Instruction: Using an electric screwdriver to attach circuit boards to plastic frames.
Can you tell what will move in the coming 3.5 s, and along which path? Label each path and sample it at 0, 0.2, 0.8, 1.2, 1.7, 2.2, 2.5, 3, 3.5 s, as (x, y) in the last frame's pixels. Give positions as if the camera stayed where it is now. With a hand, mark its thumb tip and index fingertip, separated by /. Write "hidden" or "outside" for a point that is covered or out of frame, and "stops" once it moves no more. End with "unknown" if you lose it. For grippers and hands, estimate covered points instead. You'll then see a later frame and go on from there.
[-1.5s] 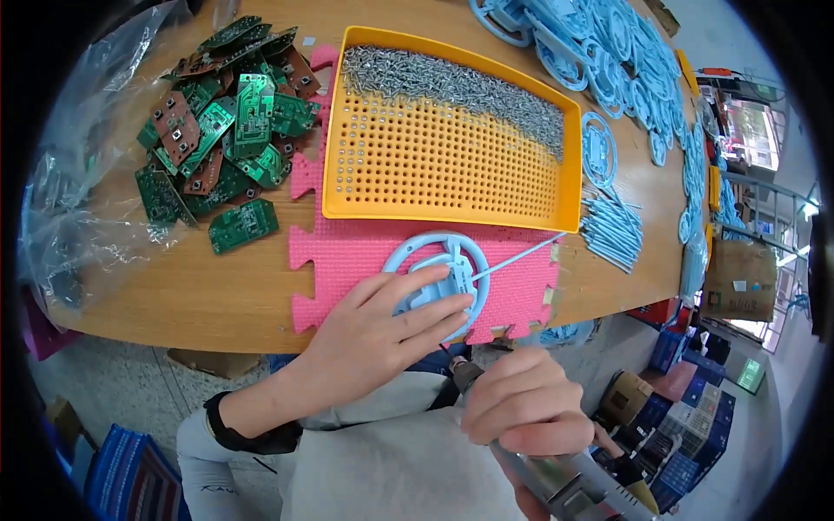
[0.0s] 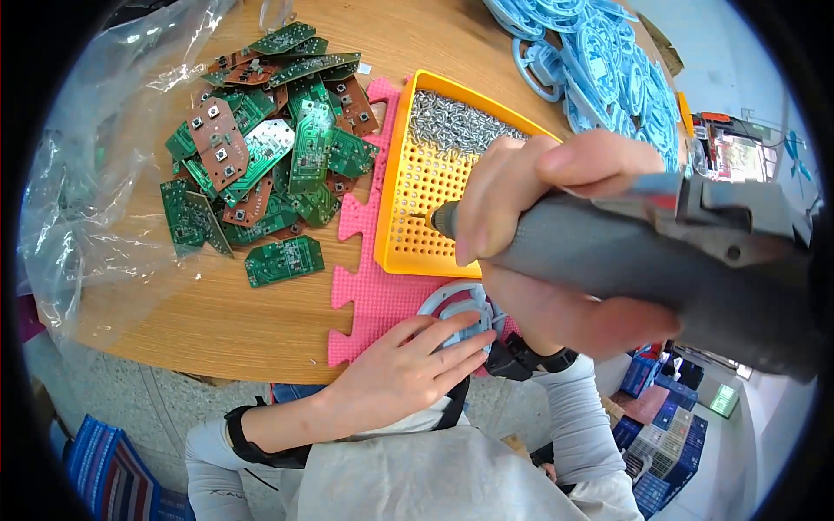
grey electric screwdriver: (625, 260) (622, 264) (663, 384) (620, 427) (595, 441) (645, 400) (668, 271) (654, 227) (652, 219)
right hand: (669, 393)/(549, 152) (678, 403)/(579, 170) (700, 462)/(696, 356) (605, 489)/(604, 404) (565, 499)/(578, 410) (651, 462)/(627, 401) (735, 383)/(695, 215) (696, 367)/(541, 134) (700, 275)/(505, 110)

